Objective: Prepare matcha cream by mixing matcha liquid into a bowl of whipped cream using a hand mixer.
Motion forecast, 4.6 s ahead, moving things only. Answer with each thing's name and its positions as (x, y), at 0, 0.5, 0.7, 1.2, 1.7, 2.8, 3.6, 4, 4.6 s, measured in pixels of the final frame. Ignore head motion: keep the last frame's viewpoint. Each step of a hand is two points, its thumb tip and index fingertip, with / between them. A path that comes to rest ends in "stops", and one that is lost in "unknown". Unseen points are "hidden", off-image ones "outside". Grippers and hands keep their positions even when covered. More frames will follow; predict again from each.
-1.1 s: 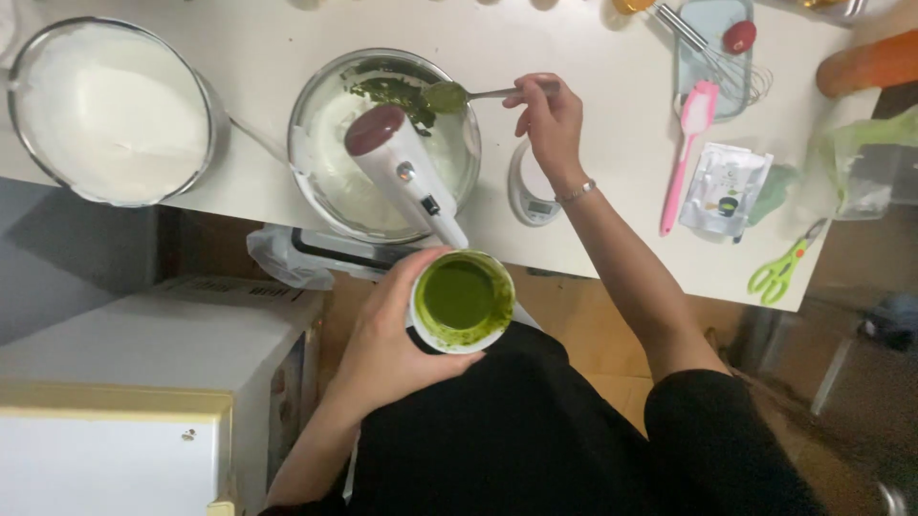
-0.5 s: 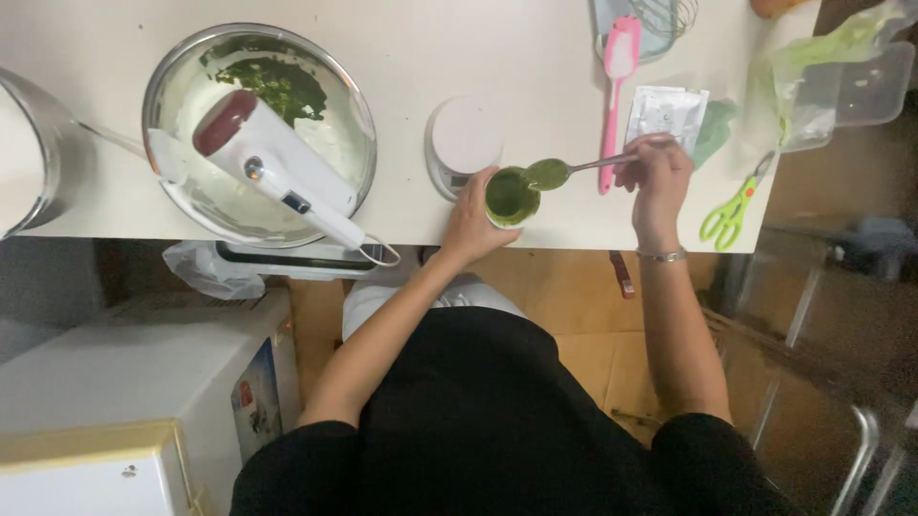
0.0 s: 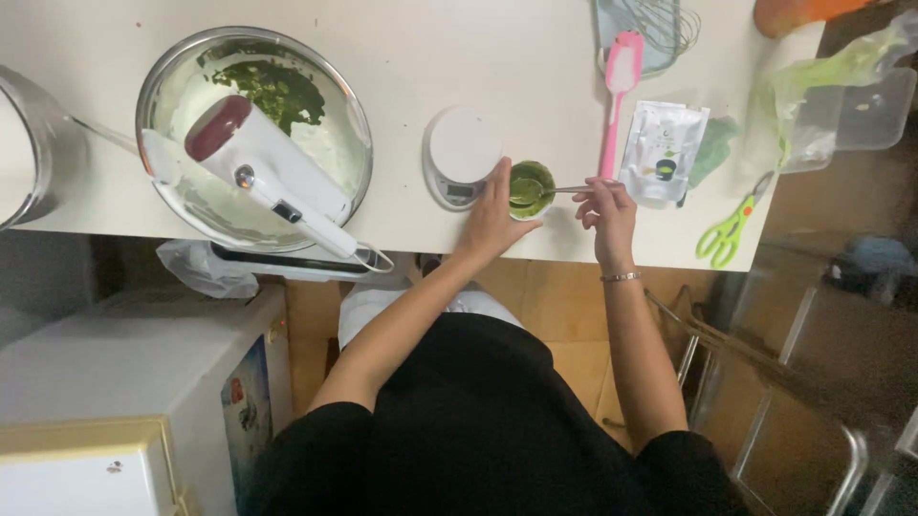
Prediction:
white cup of matcha: (528, 191) (508, 178) stops
metal spoon: (562, 189) (545, 170) stops
white and maroon hand mixer: (268, 172) (268, 172) (268, 172) (277, 151) (309, 163) (251, 166) (305, 101) (249, 92) (273, 198)
left hand: (539, 223)/(504, 159) (460, 264)/(460, 248) (365, 282)/(354, 294) (128, 207)/(157, 214) (134, 159)/(141, 168) stops
right hand: (598, 183)/(589, 183) (620, 233)/(601, 250) (537, 219)/(505, 251) (273, 186)/(263, 185) (302, 193)/(283, 178) (217, 192)/(208, 176) (269, 116)/(267, 94) (201, 103)/(196, 82) (239, 222)/(232, 207)

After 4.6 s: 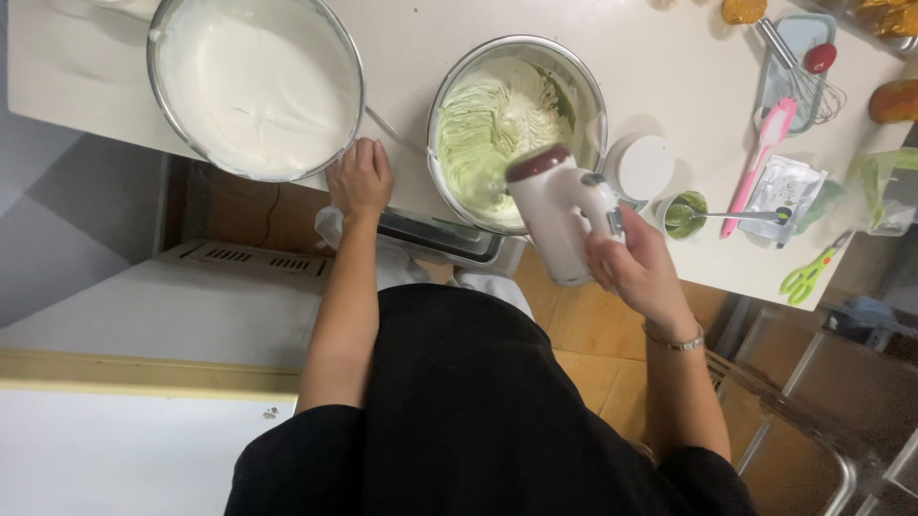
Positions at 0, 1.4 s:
white and maroon hand mixer: (561, 212) (625, 153)
right hand: (599, 238)/(587, 222) (664, 167)/(655, 151)

